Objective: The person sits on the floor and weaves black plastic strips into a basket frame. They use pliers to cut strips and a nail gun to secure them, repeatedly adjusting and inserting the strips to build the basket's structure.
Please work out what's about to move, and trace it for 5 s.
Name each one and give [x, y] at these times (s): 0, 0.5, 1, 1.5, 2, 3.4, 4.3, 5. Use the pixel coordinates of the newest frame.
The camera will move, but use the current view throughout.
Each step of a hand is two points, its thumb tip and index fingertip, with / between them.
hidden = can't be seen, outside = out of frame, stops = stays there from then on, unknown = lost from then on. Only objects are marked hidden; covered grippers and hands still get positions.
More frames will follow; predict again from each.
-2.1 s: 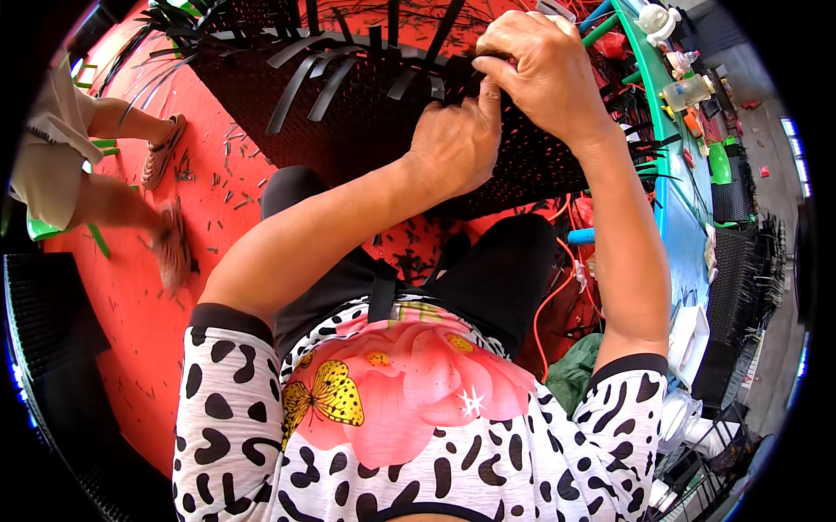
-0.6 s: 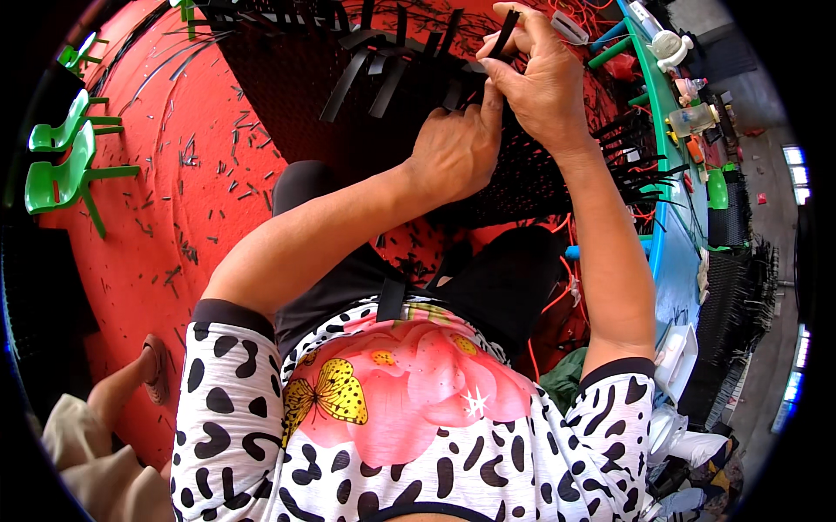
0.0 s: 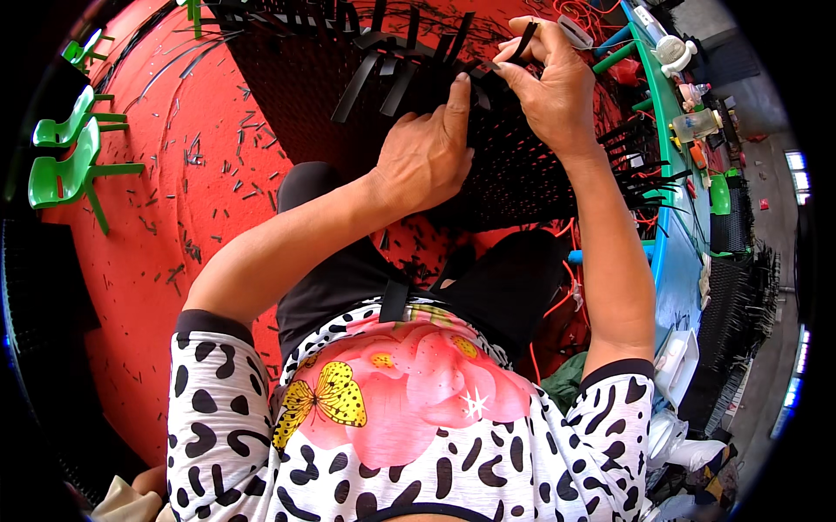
left hand: [461, 153]/[457, 74] [475, 135]/[465, 55] [479, 134]/[470, 60] [446, 140]/[421, 59] [454, 112]/[440, 48] [436, 98]/[408, 36] [423, 121]/[403, 55] [403, 94]/[373, 25]
right hand: [498, 60]/[509, 28] [505, 66]/[512, 32] [476, 49]/[482, 27] [486, 39]/[492, 25] [449, 45]/outside [413, 45]/outside [404, 18]/outside [405, 12]/outside

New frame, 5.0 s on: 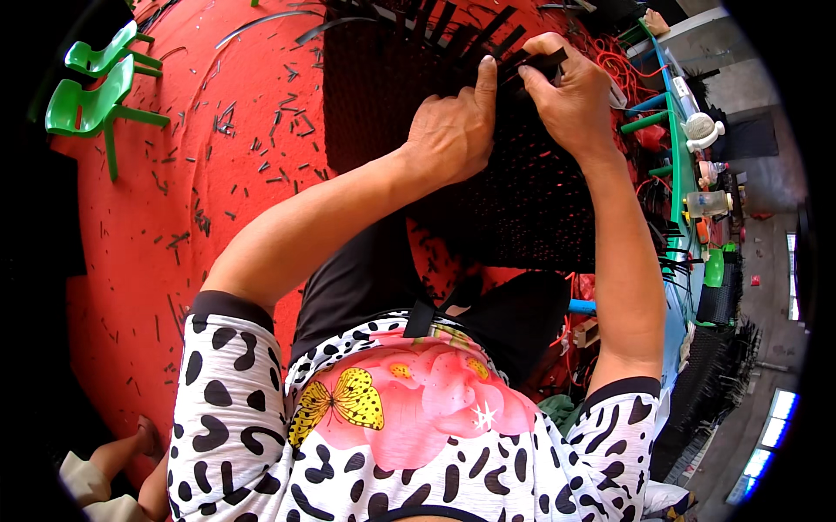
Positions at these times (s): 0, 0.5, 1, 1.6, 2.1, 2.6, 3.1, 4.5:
black woven basket frame: [470, 150] [464, 149] [456, 150] [455, 145] [457, 144] [452, 146] [440, 150] [432, 146]
left hand: [481, 132]/[478, 59] [486, 131]/[480, 66] [455, 122]/[440, 47] [462, 115]/[455, 57] [446, 123]/[428, 48] [444, 94]/[417, 23] [443, 94]/[433, 58] [424, 86]/[395, 25]
right hand: [521, 64]/[527, 46] [484, 38]/[495, 22] [495, 39]/[506, 34] [434, 38]/[455, 3] [463, 20]/[481, 15] [462, 25]/[476, 14] [402, 14]/outside [424, 5]/outside

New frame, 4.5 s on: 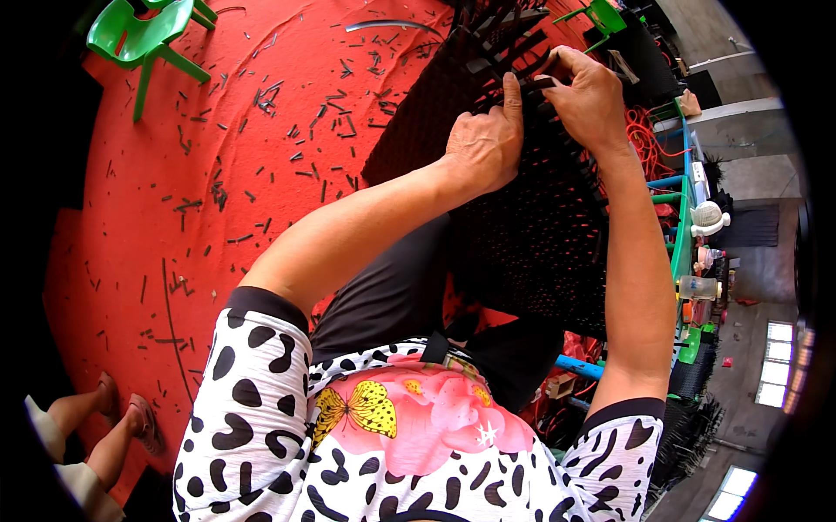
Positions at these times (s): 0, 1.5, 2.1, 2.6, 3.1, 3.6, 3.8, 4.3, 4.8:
black woven basket frame: [503, 202] [503, 196] [500, 195] [494, 186] [490, 201] [497, 214] stops
left hand: [505, 142]/[501, 76] [485, 117]/[479, 52] [490, 113]/[488, 74] [467, 117]/[453, 56] [441, 77]/[437, 68] [464, 210]/[476, 184] [519, 277]/[536, 256] [569, 307]/[589, 309] [606, 133]/[610, 126]
right hand: [544, 74]/[543, 64] [518, 57]/[535, 73] [477, 42]/[505, 18] [490, 32]/[496, 36] [474, 23]/[491, 7] [582, 365]/[600, 347] [589, 375]/[599, 366] [561, 385]/[563, 383] [576, 424]/[579, 422]

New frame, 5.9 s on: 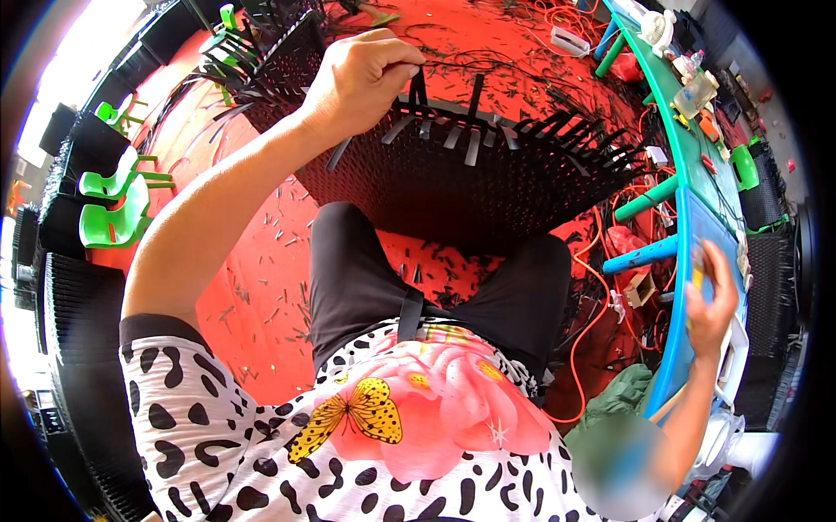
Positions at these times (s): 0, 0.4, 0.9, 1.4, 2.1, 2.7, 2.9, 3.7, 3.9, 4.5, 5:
yellow-handled pliers: [698, 277] [508, 121] [479, 109] [509, 115] [455, 123] [416, 131] [420, 136] [506, 89] [593, 125] [611, 178] [533, 208]
left hand: [408, 67]/[418, 59] [403, 72]/[407, 67] [389, 85]/[390, 79] [387, 84]/[390, 80] [381, 98]/[386, 91] [388, 118]/[395, 106] [385, 125]/[395, 114] [381, 158]/[388, 155] [407, 215]/[411, 218] [440, 230]/[435, 228] [424, 159]/[436, 159]
right hand: [694, 291]/[708, 250] [559, 162]/[570, 96] [540, 140]/[552, 82] [559, 152]/[569, 95] unknown

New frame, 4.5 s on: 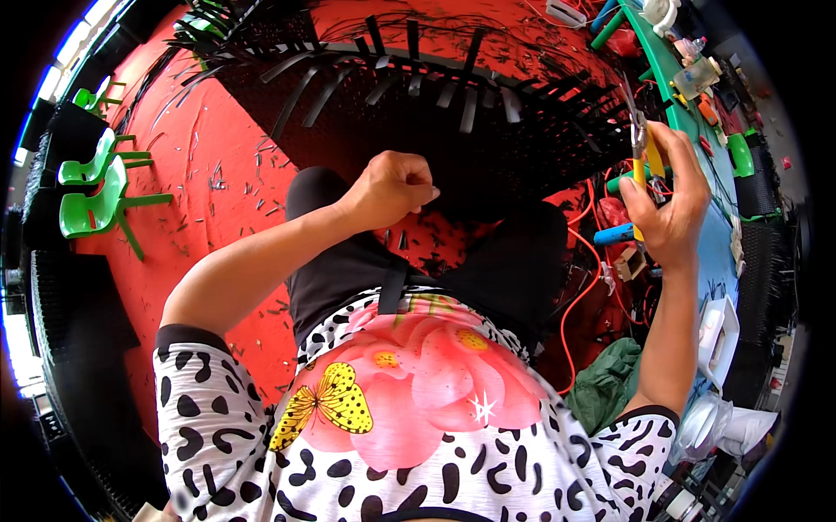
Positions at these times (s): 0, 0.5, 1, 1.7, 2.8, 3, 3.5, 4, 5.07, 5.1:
yellow-handled pliers: [641, 150] [547, 176] [500, 201] [473, 170] [651, 294] [682, 352] [662, 405] stops
left hand: [428, 196]/[423, 194] [412, 118]/[426, 118] [409, 104]/[418, 116] [413, 143]/[421, 152] [500, 317]/[534, 311] [516, 507]/outside [536, 514]/outside [529, 280]/[538, 279] [312, 151]/[306, 147] [281, 140]/[275, 134]
right hand: [624, 174]/[646, 124] [545, 213]/[572, 147] [493, 214]/[494, 193] [470, 182]/[471, 173] [644, 292]/[648, 280] [682, 341]/[685, 346] [666, 395]/[669, 412] [677, 365]/[685, 362] [592, 168]/[599, 153] [589, 169]/[597, 153]

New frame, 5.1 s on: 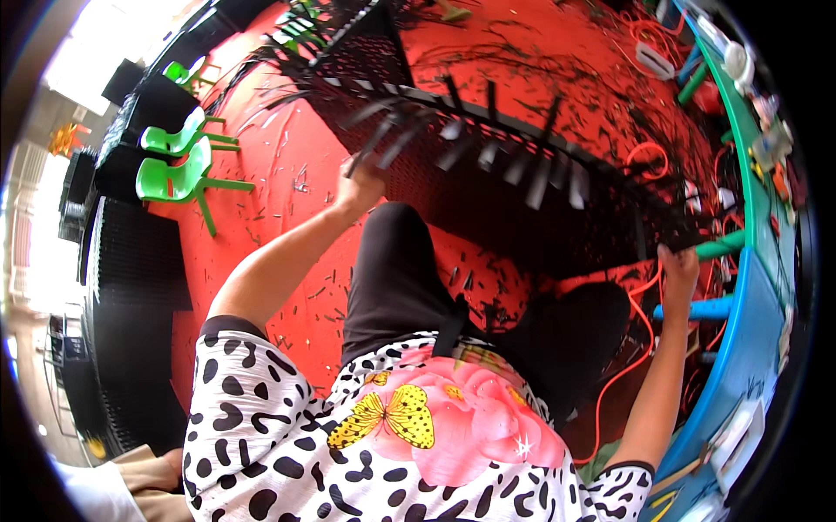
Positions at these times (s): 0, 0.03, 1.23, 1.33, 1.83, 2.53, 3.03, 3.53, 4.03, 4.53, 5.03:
black woven basket frame: [490, 189] [493, 190] [496, 192] [467, 191] [498, 186] [482, 178] [485, 181] [470, 180] [497, 186] [488, 217] [534, 188]
left hand: [399, 184]/[394, 178] [371, 167]/[366, 160] [475, 270]/[491, 225] [470, 266]/[488, 226] [452, 246]/[466, 222] [473, 233]/[490, 216] [493, 254]/[524, 221] [527, 219]/[552, 202] [526, 210]/[530, 197] [539, 191]/[530, 184] [558, 110]/[550, 115]
right hand: [661, 245]/[671, 229] [659, 245]/[668, 229] [566, 267]/[557, 237] [524, 251]/[524, 227] [553, 201]/[550, 195] [533, 219]/[527, 209] [529, 229]/[526, 210] [563, 194]/[554, 183] [568, 205]/[563, 194] [542, 216]/[532, 193] [564, 104]/[550, 98]

